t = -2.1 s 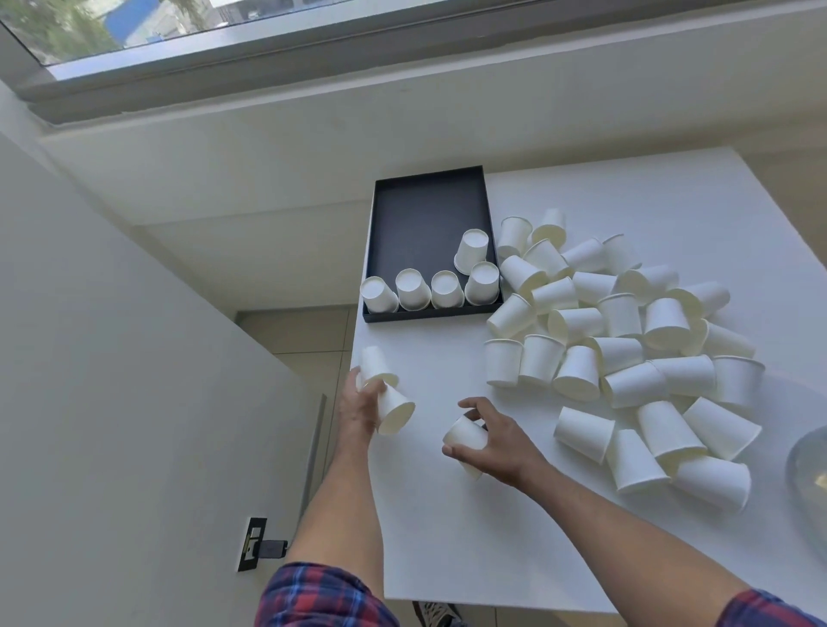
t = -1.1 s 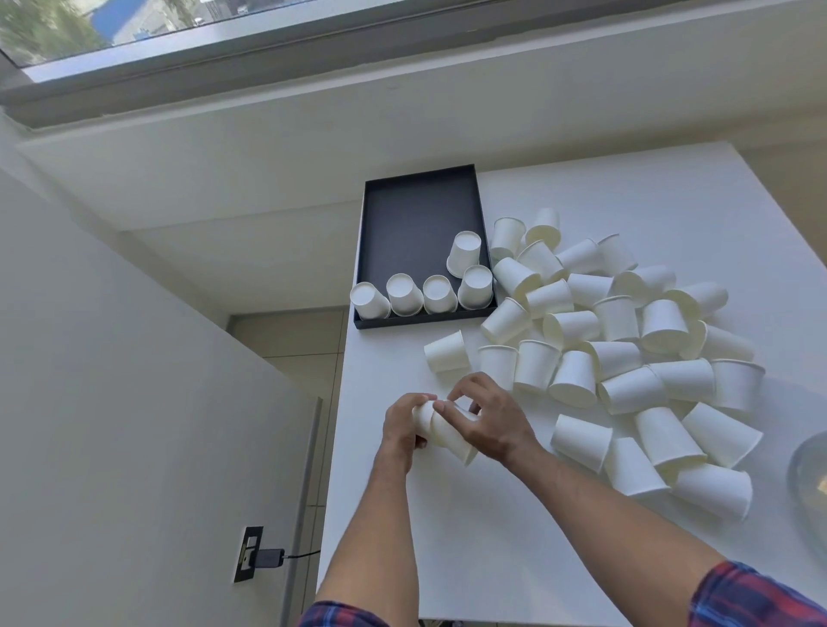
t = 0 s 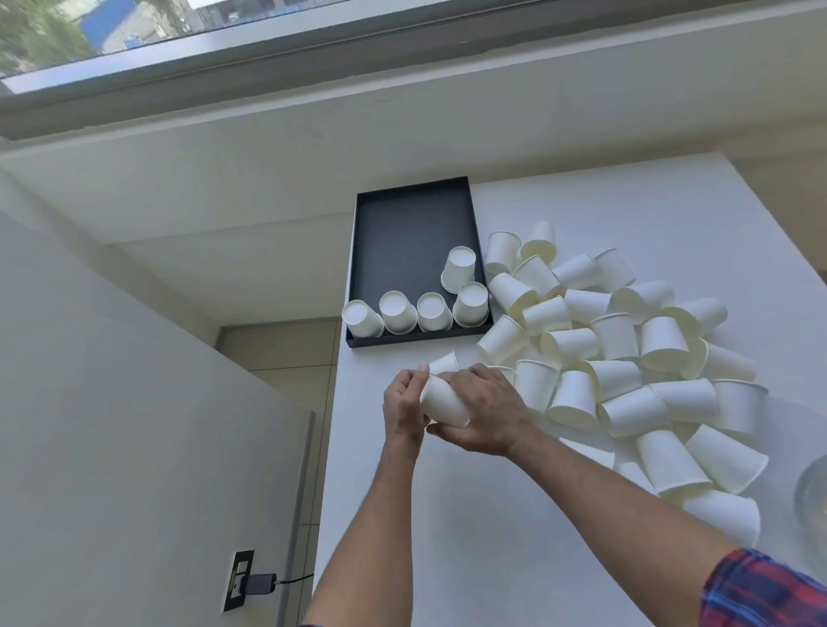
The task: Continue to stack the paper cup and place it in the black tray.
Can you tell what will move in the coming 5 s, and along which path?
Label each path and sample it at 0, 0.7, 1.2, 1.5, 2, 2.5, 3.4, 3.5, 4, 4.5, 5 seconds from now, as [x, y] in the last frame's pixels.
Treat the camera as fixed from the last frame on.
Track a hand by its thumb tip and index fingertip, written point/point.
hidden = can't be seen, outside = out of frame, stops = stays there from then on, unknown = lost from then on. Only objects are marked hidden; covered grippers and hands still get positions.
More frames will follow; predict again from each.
white paper cup: [443, 402] [457, 251] [425, 251] [424, 269] [417, 270] stops
white paper cup: [445, 366] [445, 366] [445, 366] [445, 366] [445, 366] [445, 366] [450, 375] [451, 380] [448, 417] [437, 416] [440, 382]
white paper cup: [504, 375] [504, 375] [504, 375] [504, 375] [504, 375] [504, 375] [504, 375] [504, 375] [491, 403] [457, 382] [445, 356]
left hand: [426, 368]/[433, 387] [427, 329]/[428, 304] [425, 330]/[426, 308] [419, 333]/[425, 312] [419, 332]/[426, 310] [422, 334]/[426, 312] [452, 402]/[436, 369] [454, 405]/[435, 372] [453, 437]/[431, 403] [445, 435]/[422, 400] [462, 387]/[430, 339]
right hand: [432, 427]/[440, 381] [440, 262]/[468, 237] [418, 262]/[426, 231] [424, 271]/[428, 247] [465, 268]/[449, 251] [467, 265]/[453, 244] [478, 318]/[478, 303] [477, 337]/[482, 334] [477, 394]/[467, 376] [475, 378]/[463, 364] [454, 364]/[447, 364]

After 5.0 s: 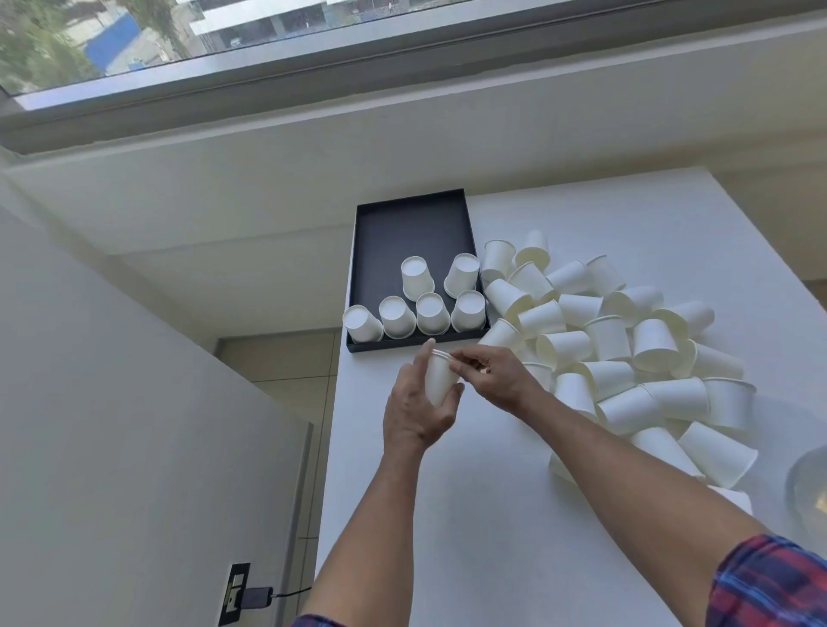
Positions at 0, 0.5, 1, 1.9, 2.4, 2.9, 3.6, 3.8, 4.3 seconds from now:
white paper cup: [439, 378] [410, 307] [366, 264] [390, 276] [402, 280] [403, 282] [397, 286] stops
white paper cup: [443, 356] [416, 293] hidden hidden hidden hidden hidden hidden hidden
left hand: [460, 386]/[429, 340] [431, 319]/[400, 279] [379, 276]/[352, 246] [389, 278]/[388, 258] [394, 285]/[386, 271] [401, 284]/[393, 270] [433, 326]/[415, 303] [473, 368]/[462, 351] [548, 383]/[499, 372]
right hand: [452, 364]/[445, 363] [431, 305]/[427, 303] [423, 272]/[407, 248] [425, 274]/[417, 264] [434, 278]/[424, 267] [444, 284]/[430, 276] [519, 353]/[495, 336] [550, 381]/[529, 366] [570, 451]/[589, 434]

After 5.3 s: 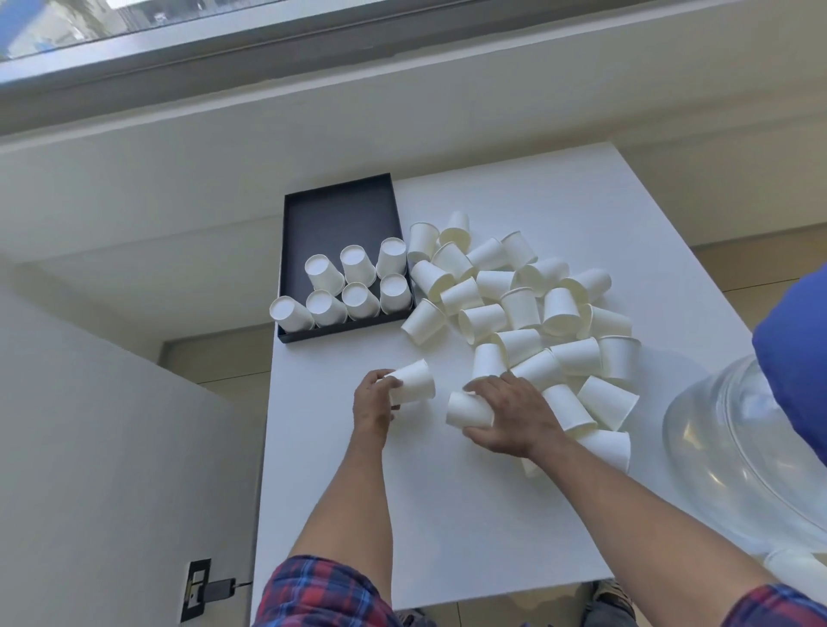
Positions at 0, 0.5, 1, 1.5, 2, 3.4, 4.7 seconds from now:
white paper cup: [411, 383] [409, 407] [417, 388] [368, 331] [275, 276] [292, 277] [291, 281]
white paper cup: [469, 410] [446, 409] hidden hidden hidden hidden hidden
left hand: [399, 386]/[401, 377] [399, 399]/[408, 400] [417, 373]/[430, 384] [362, 323]/[370, 314] [298, 263]/[271, 261] [294, 280]/[279, 265] [519, 419]/[481, 423]
right hand: [469, 432]/[470, 394] [438, 428]/[438, 392] [422, 368]/[424, 345] [389, 332]/[386, 311] [341, 328]/[311, 309] [350, 333]/[326, 307] [556, 421]/[549, 410]

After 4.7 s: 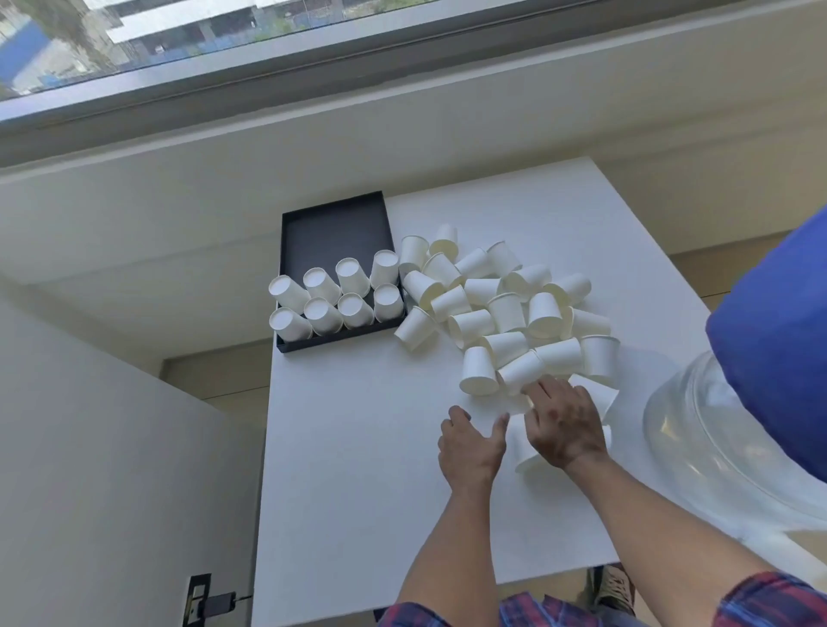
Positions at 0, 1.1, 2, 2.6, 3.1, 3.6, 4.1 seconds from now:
white paper cup: [525, 443] [482, 458] [399, 439] [356, 327] [348, 297] [356, 303] [357, 303]
white paper cup: [605, 438] [541, 456] [447, 425] [427, 305] [388, 292] [383, 301] [384, 299]
left hand: [505, 414]/[471, 420] [495, 459]/[464, 435] [399, 429]/[379, 423] [359, 322]/[338, 313] [348, 300]/[331, 280] [351, 305]/[345, 295] [348, 310]/[345, 301]
right hand: [539, 414]/[534, 405] [541, 493]/[539, 433] [438, 442]/[439, 396] [422, 310]/[440, 286] [388, 300]/[391, 271] [387, 301]/[382, 282] [407, 300]/[387, 282]

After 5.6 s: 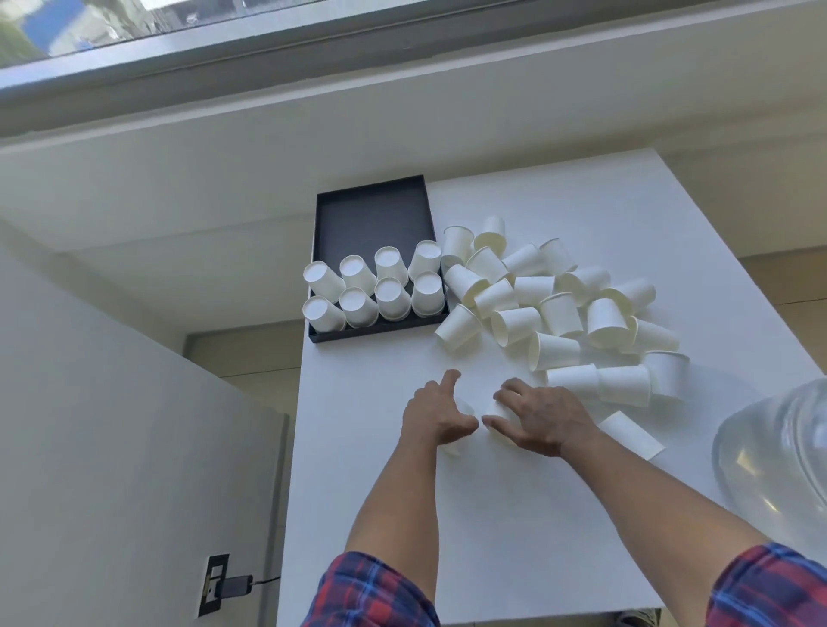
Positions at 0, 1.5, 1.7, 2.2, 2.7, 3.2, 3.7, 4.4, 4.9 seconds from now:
white paper cup: [504, 416] [345, 297] [346, 300] [351, 301] [358, 304] stops
white paper cup: [459, 424] [315, 309] [321, 309] stops
white paper cup: [632, 437] [632, 437] [632, 437] [632, 437] [632, 437] [624, 445] [616, 453] [513, 443] [414, 371]
left hand: [470, 419]/[458, 377] [311, 309]/[292, 292] [317, 312]/[311, 301] [315, 316]/[317, 315] [359, 339]/[355, 333] [530, 416]/[509, 414] [557, 437]/[530, 431] [519, 412]/[516, 431] [423, 351]/[408, 362]
right hand: [489, 416]/[501, 398] [344, 307]/[345, 277] [355, 300]/[358, 288] [378, 317]/[367, 314] [432, 355]/[425, 353] [551, 389]/[563, 385] [586, 448]/[602, 415] [518, 401]/[511, 406] [474, 348]/[450, 316]

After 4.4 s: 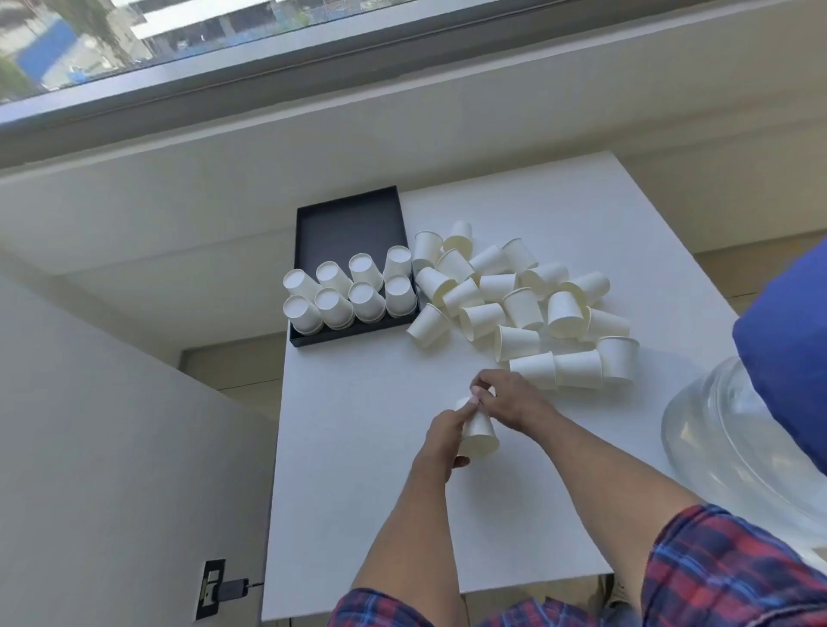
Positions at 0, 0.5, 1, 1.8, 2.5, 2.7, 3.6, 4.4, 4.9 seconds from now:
white paper cup: [477, 428] [381, 365] [325, 265] [357, 249] [364, 264] [365, 260] [364, 267] stops
white paper cup: [429, 326] [422, 330] [420, 298] [417, 249] [394, 264] stops
white paper cup: [517, 343] [517, 343] [517, 343] hidden hidden hidden [527, 342] [473, 359] [345, 269]
white paper cup: [534, 371] [534, 371] [534, 371] hidden hidden hidden [540, 369] [485, 416] [395, 317]
left hand: [479, 398]/[480, 418] [389, 347]/[377, 358] [346, 256]/[317, 253] [362, 247]/[347, 233] [350, 266]/[357, 262] [358, 259]/[362, 259] [516, 365]/[526, 333] [475, 376]/[466, 349] [352, 274]/[331, 252]
right hand: [479, 389]/[473, 394] [440, 343]/[417, 314] [438, 349]/[425, 344] [412, 248]/[425, 227] [408, 263]/[400, 261] [416, 264]/[403, 251] [554, 391]/[545, 366] [489, 434]/[488, 400] [391, 336]/[399, 297]

